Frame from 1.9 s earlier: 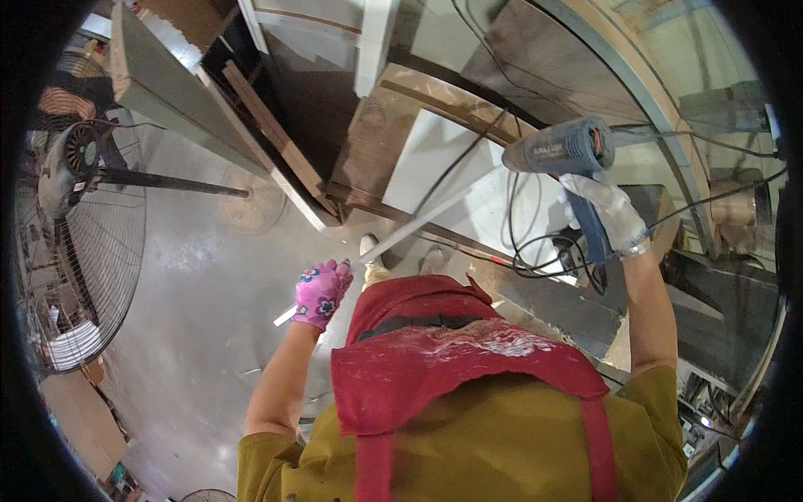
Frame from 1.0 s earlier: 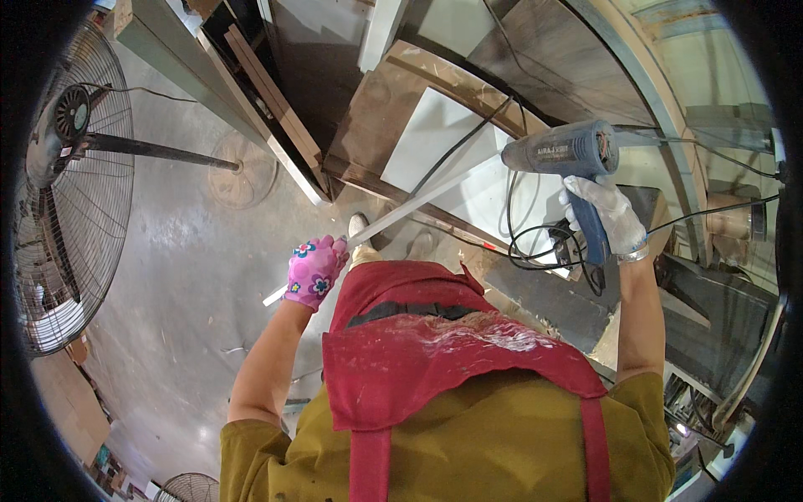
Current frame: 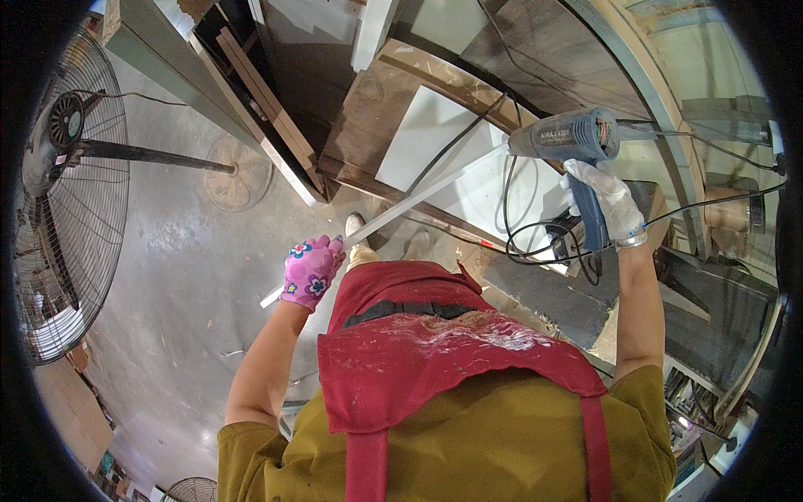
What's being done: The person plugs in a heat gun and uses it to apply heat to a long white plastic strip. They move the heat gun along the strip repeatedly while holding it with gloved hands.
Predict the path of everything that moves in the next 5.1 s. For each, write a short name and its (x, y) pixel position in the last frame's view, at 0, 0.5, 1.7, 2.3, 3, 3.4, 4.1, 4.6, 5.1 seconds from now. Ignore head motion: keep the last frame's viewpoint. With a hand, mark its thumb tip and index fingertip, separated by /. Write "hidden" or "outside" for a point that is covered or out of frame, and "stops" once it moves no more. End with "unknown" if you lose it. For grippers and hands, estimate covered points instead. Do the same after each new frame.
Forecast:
blue heat gun: (577, 141) (577, 138) (575, 143) (561, 150) (554, 157) (557, 155) (574, 146) (580, 142) (584, 139)
right hand: (579, 162)/(571, 165) (581, 160)/(569, 163) (578, 166)/(568, 169) (567, 173)/(556, 177) (558, 184)/(553, 189) (559, 179)/(553, 185) (574, 168)/(568, 172) (586, 163)/(573, 165) (586, 160)/(577, 164)

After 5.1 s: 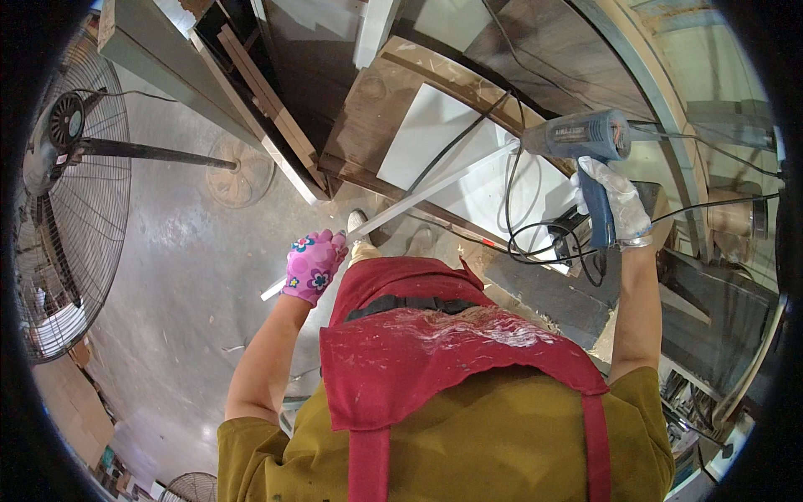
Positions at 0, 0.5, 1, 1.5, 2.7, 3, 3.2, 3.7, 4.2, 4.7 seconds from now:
blue heat gun: (587, 139) (585, 139) (580, 139) (575, 143) (560, 152) (560, 151) (571, 144) (578, 143) (592, 138) (586, 138)
right hand: (590, 160)/(580, 164) (590, 159)/(578, 162) (584, 161)/(575, 165) (578, 165)/(569, 168) (564, 177)/(555, 182) (563, 178)/(555, 184) (575, 166)/(565, 173) (583, 164)/(573, 168) (597, 158)/(586, 165) (590, 159)/(581, 164)

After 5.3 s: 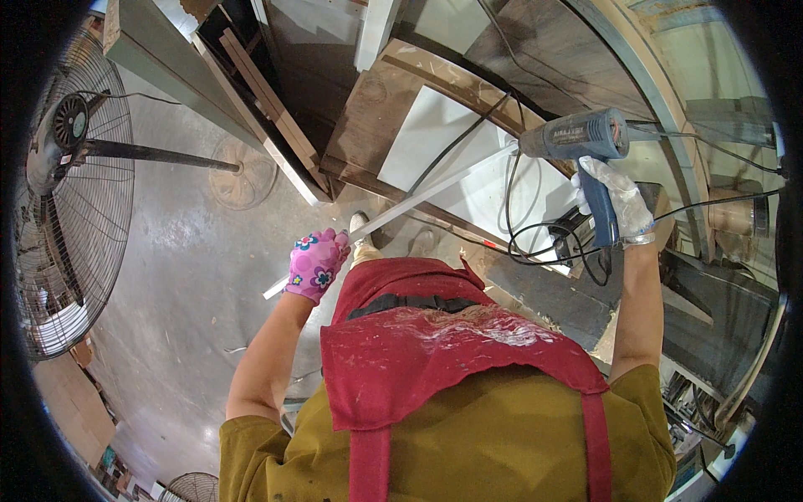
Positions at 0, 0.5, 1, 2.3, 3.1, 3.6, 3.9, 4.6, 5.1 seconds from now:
long white plastic strip: (403, 205) (402, 205) (403, 205) (403, 205) (409, 203) (411, 204) (411, 205) (418, 196) (413, 189)
left hand: (346, 252)/(342, 241) (346, 252)/(342, 241) (345, 252)/(342, 242) (349, 251)/(346, 240) (362, 242)/(362, 234) (363, 242)/(367, 231) (364, 243)/(367, 230) (359, 242)/(361, 229) (353, 238)/(354, 222)

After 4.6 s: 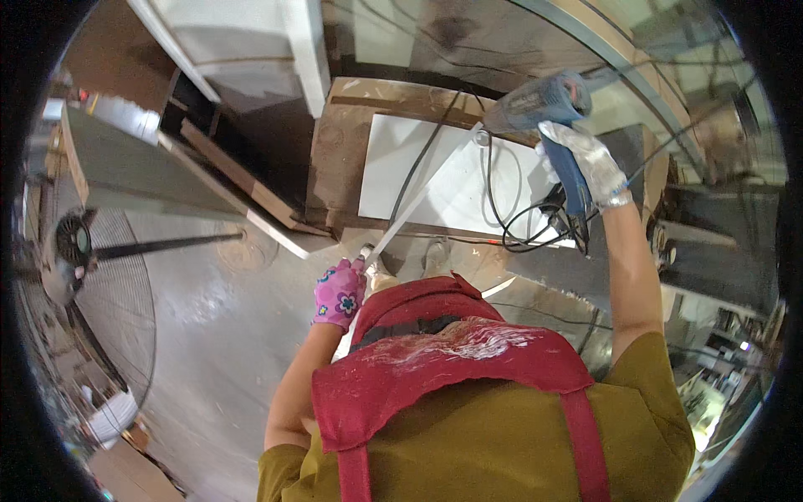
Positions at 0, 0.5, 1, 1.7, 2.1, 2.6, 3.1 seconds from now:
blue heat gun: (547, 107) (543, 106) (531, 107) (507, 134) (497, 144) (482, 151) (493, 138)
long white plastic strip: (403, 220) (397, 214) (391, 216) (386, 230) stops
right hand: (554, 127)/(541, 133) (539, 117)/(530, 129) (531, 125)/(515, 127) (508, 162)/(502, 175) (501, 174)/(498, 181) (492, 176)/(484, 178) (505, 166)/(500, 171)

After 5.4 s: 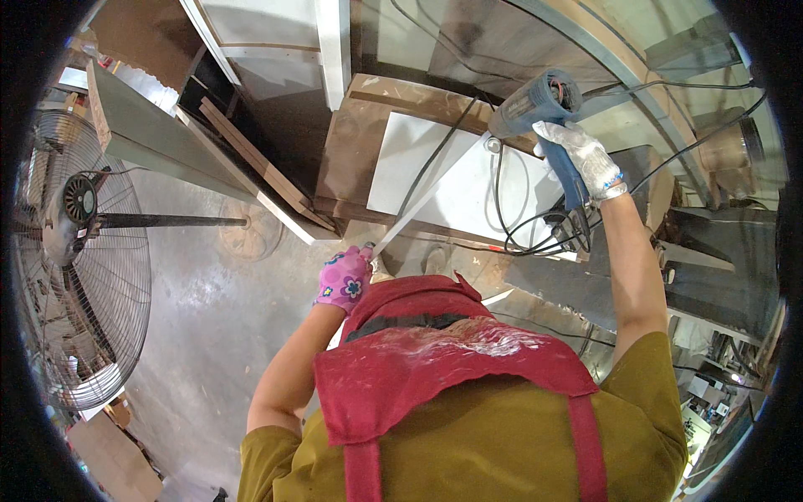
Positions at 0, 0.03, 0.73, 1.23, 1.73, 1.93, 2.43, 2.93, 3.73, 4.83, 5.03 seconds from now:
blue heat gun: (538, 108) (538, 108) (526, 121) (512, 134) (510, 138) (526, 119) (535, 106) (548, 96) (543, 96) stops
right hand: (543, 123)/(544, 130) (541, 123)/(543, 130) (529, 142)/(527, 151) (518, 162)/(515, 170) (515, 165)/(514, 174) (526, 144)/(529, 149) (542, 124)/(541, 132) (560, 113)/(551, 120) (545, 109)/(547, 126) stops

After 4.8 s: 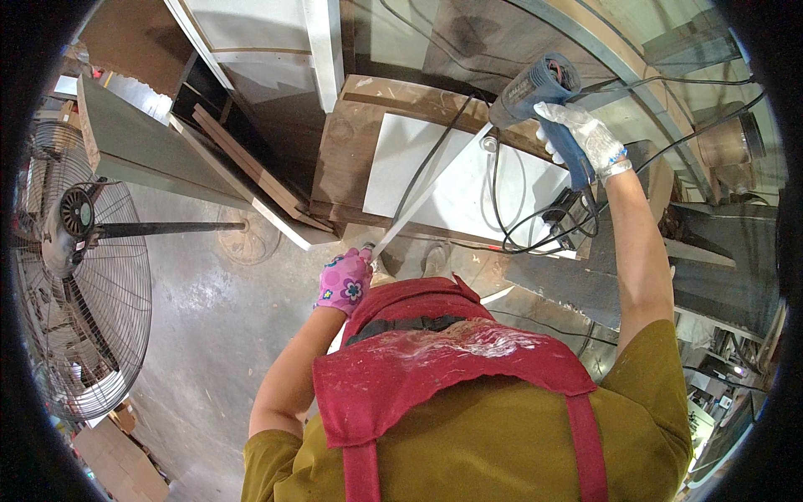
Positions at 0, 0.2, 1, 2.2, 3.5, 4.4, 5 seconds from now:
blue heat gun: (538, 93) (537, 93) (533, 90) (530, 94) (512, 80) (554, 101) (551, 107)
long white plastic strip: (404, 218) (404, 219) (403, 219) (391, 214) (389, 205) (397, 214) (398, 216)
left hand: (370, 270)/(367, 256) (370, 270)/(367, 256) (369, 269)/(367, 255) (355, 268)/(351, 254) (347, 267)/(344, 253) (359, 269)/(356, 257) (364, 271)/(360, 257)
right hand: (541, 104)/(544, 127) (540, 103)/(543, 125) (536, 102)/(536, 117) (527, 105)/(524, 118) (505, 102)/(496, 96) (573, 106)/(553, 122) (566, 123)/(551, 137)

